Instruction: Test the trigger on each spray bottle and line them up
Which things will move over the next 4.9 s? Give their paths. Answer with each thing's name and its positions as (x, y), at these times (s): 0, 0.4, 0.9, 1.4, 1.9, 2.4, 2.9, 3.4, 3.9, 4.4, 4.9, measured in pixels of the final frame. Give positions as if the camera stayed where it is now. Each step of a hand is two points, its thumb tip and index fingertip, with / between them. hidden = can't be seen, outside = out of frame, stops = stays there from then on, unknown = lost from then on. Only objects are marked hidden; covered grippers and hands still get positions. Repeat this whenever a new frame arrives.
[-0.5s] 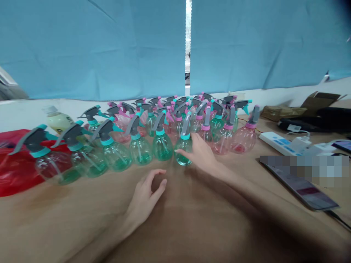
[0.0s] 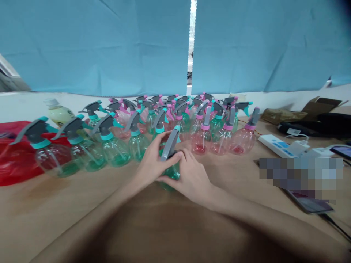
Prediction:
green spray bottle with gray and teal trigger head: (171, 165) (162, 175) (156, 171) stops
left hand: (181, 153)/(174, 134) (166, 157)/(172, 143) (161, 155)/(168, 141) (162, 155)/(168, 146) (160, 156)/(167, 150) (160, 155)/(166, 153) (162, 155)/(168, 144) stops
right hand: (159, 177)/(172, 161) (155, 199)/(164, 165) (182, 183)/(179, 164) stops

